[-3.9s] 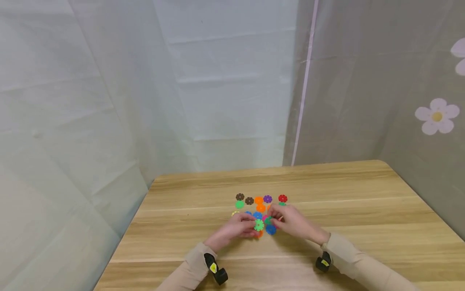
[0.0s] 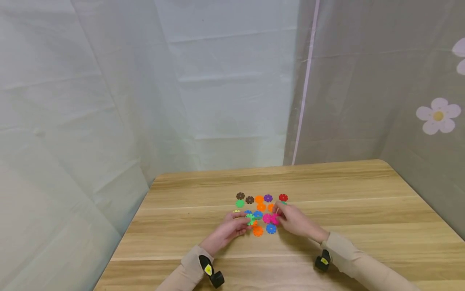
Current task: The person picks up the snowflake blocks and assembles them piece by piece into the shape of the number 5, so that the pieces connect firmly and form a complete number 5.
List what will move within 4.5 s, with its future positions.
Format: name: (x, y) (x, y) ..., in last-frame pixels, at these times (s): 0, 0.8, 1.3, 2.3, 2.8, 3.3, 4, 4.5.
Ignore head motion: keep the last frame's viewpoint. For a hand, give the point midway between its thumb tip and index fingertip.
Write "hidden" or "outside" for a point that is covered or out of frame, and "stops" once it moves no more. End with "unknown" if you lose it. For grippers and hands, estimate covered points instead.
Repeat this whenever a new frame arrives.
light green snowflake block: (251, 219) (252, 220) (253, 221) (254, 216) (253, 212) (252, 212) (248, 211) (243, 210)
teal snowflake block: (257, 217) (258, 217) (259, 218) (261, 218) (259, 215) (258, 214) (255, 212) (249, 212)
pink snowflake block: (274, 219) (269, 217) (269, 218) (269, 216) (268, 212) (266, 213) (263, 213) (257, 214)
left hand: (243, 219) (244, 219) (245, 220) (246, 220) (247, 213) (247, 214) (256, 220) (251, 217)
right hand: (268, 216) (261, 216) (261, 217) (261, 217) (259, 214) (259, 213) (256, 214) (261, 226)

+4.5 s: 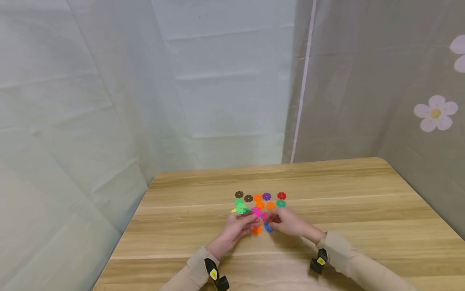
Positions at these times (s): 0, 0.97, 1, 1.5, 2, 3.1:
blue snowflake block: (269, 227) (269, 226) (269, 227) (265, 221) (264, 216) (260, 212)
right hand: (259, 224) (263, 228) (263, 227) (259, 221) (257, 219) (252, 216)

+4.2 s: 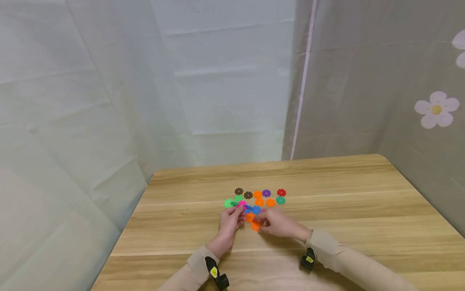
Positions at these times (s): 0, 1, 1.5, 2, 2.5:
teal snowflake block: (235, 205) (239, 205) (240, 205) (243, 205) (245, 204)
pink snowflake block: (242, 205) (246, 207) (247, 206) (250, 206) (252, 206)
orange snowflake block: (256, 226) (263, 226) (264, 217) stops
left hand: (237, 208) (241, 211) (242, 211) (244, 211) (247, 210)
right hand: (248, 228) (255, 223) (255, 215) (256, 211) (260, 213)

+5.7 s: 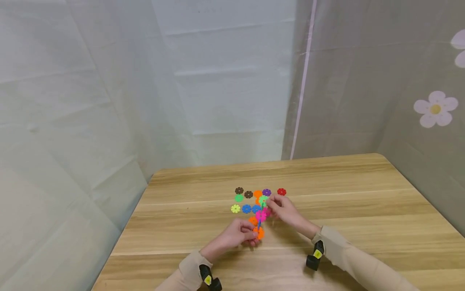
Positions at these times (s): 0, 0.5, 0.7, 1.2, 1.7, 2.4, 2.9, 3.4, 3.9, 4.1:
light green snowflake block: (263, 200) (258, 198) (257, 197) (257, 197) (255, 198) (254, 197) (256, 195) (252, 191) (251, 188) (248, 186)
teal snowflake block: (262, 208) (257, 204) (256, 203) (257, 203) (255, 204) (254, 203) (255, 200) (252, 197) (251, 195) (248, 192)
pink snowflake block: (261, 216) (257, 212) (256, 211) (256, 209) (254, 210) (253, 209) (255, 207) (252, 204) (251, 202) (248, 200)
blue snowflake block: (259, 225) (256, 220) (256, 219) (256, 216) (254, 217) (253, 215) (254, 213) (252, 210) (251, 209) (249, 208)
orange snowflake block: (259, 234) (256, 228) (256, 227) (256, 225) (253, 225) (253, 223) (253, 221) (252, 219) (251, 216) (251, 215)
left hand: (251, 237) (248, 232) (248, 231) (249, 230) (248, 231) (247, 229) (247, 226) (247, 222) stops
right hand: (259, 204) (258, 211) (259, 214) (260, 220) (260, 223) (260, 223) (255, 221) (254, 220) stops

